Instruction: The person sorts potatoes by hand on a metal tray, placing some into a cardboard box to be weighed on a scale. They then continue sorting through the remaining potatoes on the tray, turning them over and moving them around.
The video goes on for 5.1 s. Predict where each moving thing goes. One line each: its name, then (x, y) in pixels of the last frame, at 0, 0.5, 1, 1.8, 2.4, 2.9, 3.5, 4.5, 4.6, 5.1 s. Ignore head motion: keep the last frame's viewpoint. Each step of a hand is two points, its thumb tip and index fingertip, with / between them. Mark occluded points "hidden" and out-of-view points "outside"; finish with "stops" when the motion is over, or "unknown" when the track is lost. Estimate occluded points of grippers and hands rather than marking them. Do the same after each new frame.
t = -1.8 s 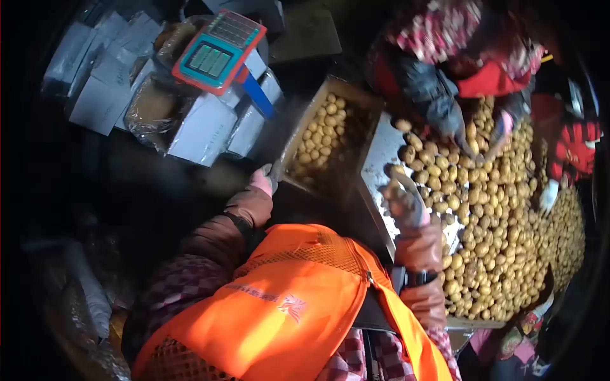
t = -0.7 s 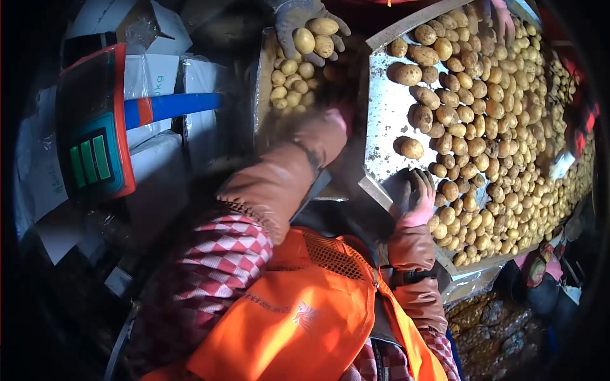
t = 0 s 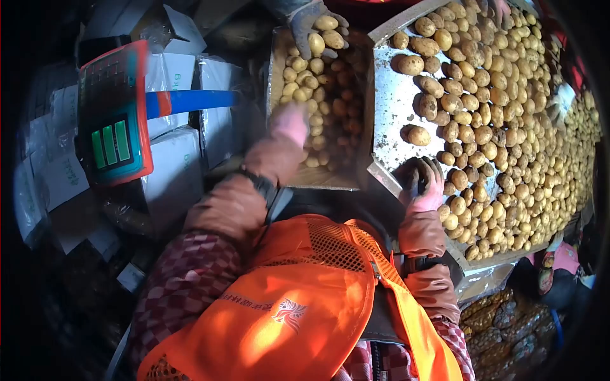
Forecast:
clear plastic box liner: (319, 110) (319, 110) (319, 110) (319, 110) (319, 110) (319, 110) (319, 110) (319, 110) (319, 110) (316, 128)
left hand: (297, 120)/(303, 109) (296, 92)/(298, 81) (337, 111)/(336, 102) (371, 126)/(368, 103) (316, 104)/(321, 100) (316, 121)/(325, 114) (248, 159)/(244, 154) (262, 197)/(269, 188) (254, 193)/(255, 179) (289, 193)/(291, 190)
right hand: (414, 173)/(421, 161) (414, 173)/(421, 161) (415, 172)/(421, 161) (411, 173)/(414, 164) (412, 173)/(417, 163) (414, 173)/(419, 163) (412, 173)/(413, 167) (410, 172)/(408, 167) (410, 173)/(409, 168) (410, 172)/(415, 165)

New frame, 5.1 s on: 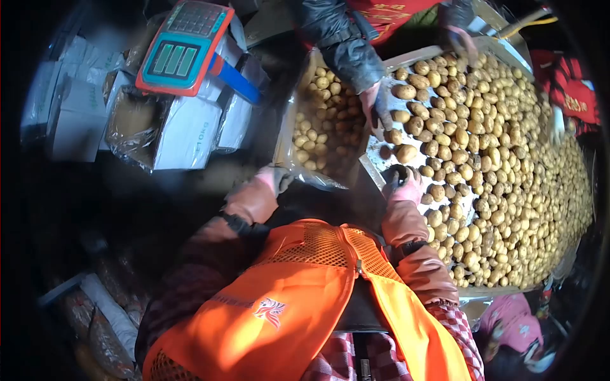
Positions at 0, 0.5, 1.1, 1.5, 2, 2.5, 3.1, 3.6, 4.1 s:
clear plastic box liner: (324, 129) (333, 127) (330, 123) (329, 125) (330, 116) (330, 120) (320, 114) stops
left hand: (288, 172)/(290, 170) (314, 179)/(320, 152) (283, 175)/(284, 166) (310, 158)/(304, 157) (304, 163)/(304, 161) (299, 165)/(300, 161) (396, 146)/(409, 126) (395, 141)/(399, 126) (342, 133)/(342, 129)

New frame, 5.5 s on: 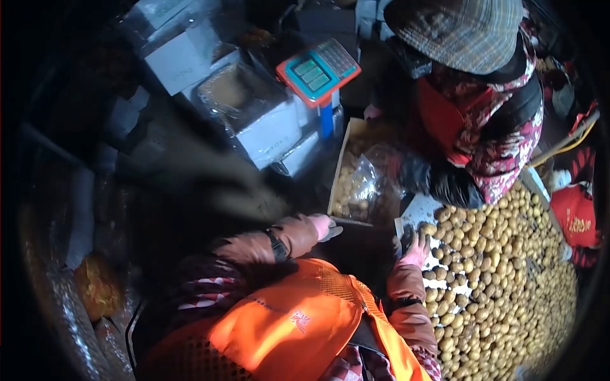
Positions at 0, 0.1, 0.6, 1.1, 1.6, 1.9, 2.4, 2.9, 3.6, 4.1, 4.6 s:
white cardboard box with plastic liner: (250, 112) (250, 112) (246, 110) (242, 116) (246, 176) (311, 193) (376, 187) (389, 190) (387, 184) (413, 173) (413, 173)
left hand: (337, 229)/(331, 232) (318, 208)/(317, 212) (219, 122)/(205, 119) (224, 148)/(222, 143) (210, 218)/(210, 212) (266, 217)/(265, 208) (336, 197)/(329, 193) (353, 196)/(349, 189) (356, 196)/(356, 188) (443, 242)/(454, 235) (451, 249)/(462, 244)
right hand: (396, 241)/(412, 230) (393, 244)/(412, 230) (395, 247)/(413, 235) (396, 246)/(412, 235) (396, 245)/(412, 235) (396, 245)/(413, 234) (399, 244)/(415, 233) (400, 244)/(416, 231) (432, 294)/(448, 293) (439, 289)/(453, 285) (436, 319)/(446, 322)

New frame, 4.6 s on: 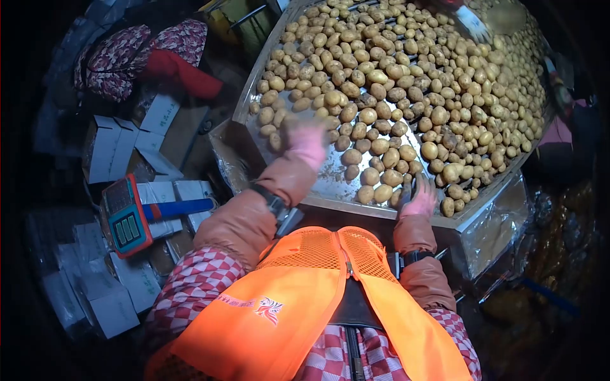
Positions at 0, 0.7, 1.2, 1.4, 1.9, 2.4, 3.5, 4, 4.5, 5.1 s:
yellow potato: hidden (369, 91) (386, 135) (393, 156) (378, 154) (385, 138) (478, 168) (558, 298) hidden hidden
yellow potato: hidden hidden hidden hidden hidden hidden (362, 162) (372, 165) (414, 198) (455, 224)
left hand: (328, 141)/(331, 124) (370, 107)/(376, 97) (386, 139)/(397, 125) (386, 146)/(390, 155) (378, 155)/(380, 144) (390, 146)/(394, 125) (368, 172)/(368, 152) (377, 173)/(376, 151) (410, 204)/(418, 184) (353, 144)/(355, 134)
right hand: (407, 185)/(419, 173) (410, 184)/(420, 174) (408, 175)/(423, 159) (388, 165)/(399, 141) (372, 165)/(384, 142) (389, 158)/(401, 130) (485, 172)/(481, 162) (558, 302)/(558, 308) (433, 204)/(426, 190) (461, 229)/(457, 220)

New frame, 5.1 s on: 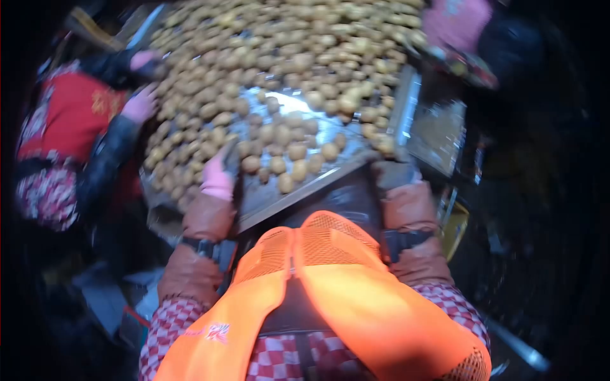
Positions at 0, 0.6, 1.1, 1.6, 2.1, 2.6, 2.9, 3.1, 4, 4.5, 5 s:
yellow potato: hidden hidden hidden (386, 141) (559, 137) hidden hidden hidden hidden hidden hidden
yellow potato: hidden hidden hidden hidden hidden hidden hidden hidden (346, 99) (396, 96) hidden
left hand: (235, 153)/(233, 143) (227, 198)/(221, 180) (221, 194)/(220, 184) (227, 147)/(221, 132) (252, 126)/(247, 104) (261, 149)/(253, 124) (239, 177)/(229, 158) (253, 180)/(244, 156) (231, 146)/(216, 127) (239, 184)/(228, 160) (230, 197)/(222, 176)
right hand: (395, 145)/(386, 140) (309, 163)/(311, 147) (252, 154)/(241, 144) (383, 138)/(384, 125) (556, 149)/(563, 149) (392, 141)/(398, 129) (347, 147)/(348, 132) (282, 161)/(275, 144) (348, 102)/(346, 84) (380, 99)/(393, 89) (349, 106)/(365, 89)

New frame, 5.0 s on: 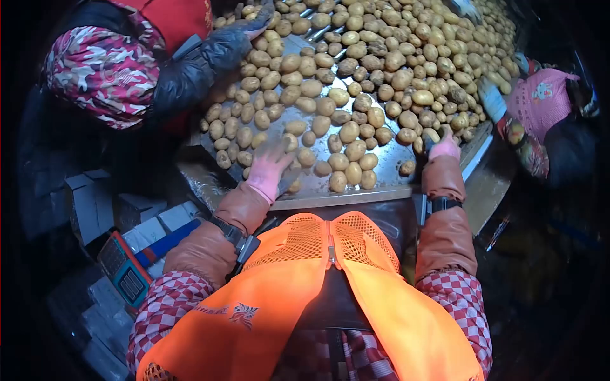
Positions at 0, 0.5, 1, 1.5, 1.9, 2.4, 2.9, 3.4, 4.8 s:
yellow potato: hidden hidden hidden (336, 115) (383, 137) (413, 147) hidden hidden hidden
left hand: (291, 169)/(294, 146) (290, 97)/(280, 76) (281, 148)/(277, 132) (308, 67)/(311, 58) (319, 64)/(318, 57) (414, 105)/(403, 91) (404, 95)/(400, 71) (392, 131)/(396, 111) (390, 108)/(381, 111)
right hand: (427, 137)/(445, 129) (461, 155)/(475, 145) (326, 114)/(321, 103) (336, 117)/(334, 109) (395, 115)/(373, 116) (422, 135)/(413, 114) (474, 164)/(466, 150) (483, 174)/(479, 162) (380, 122)/(378, 101)

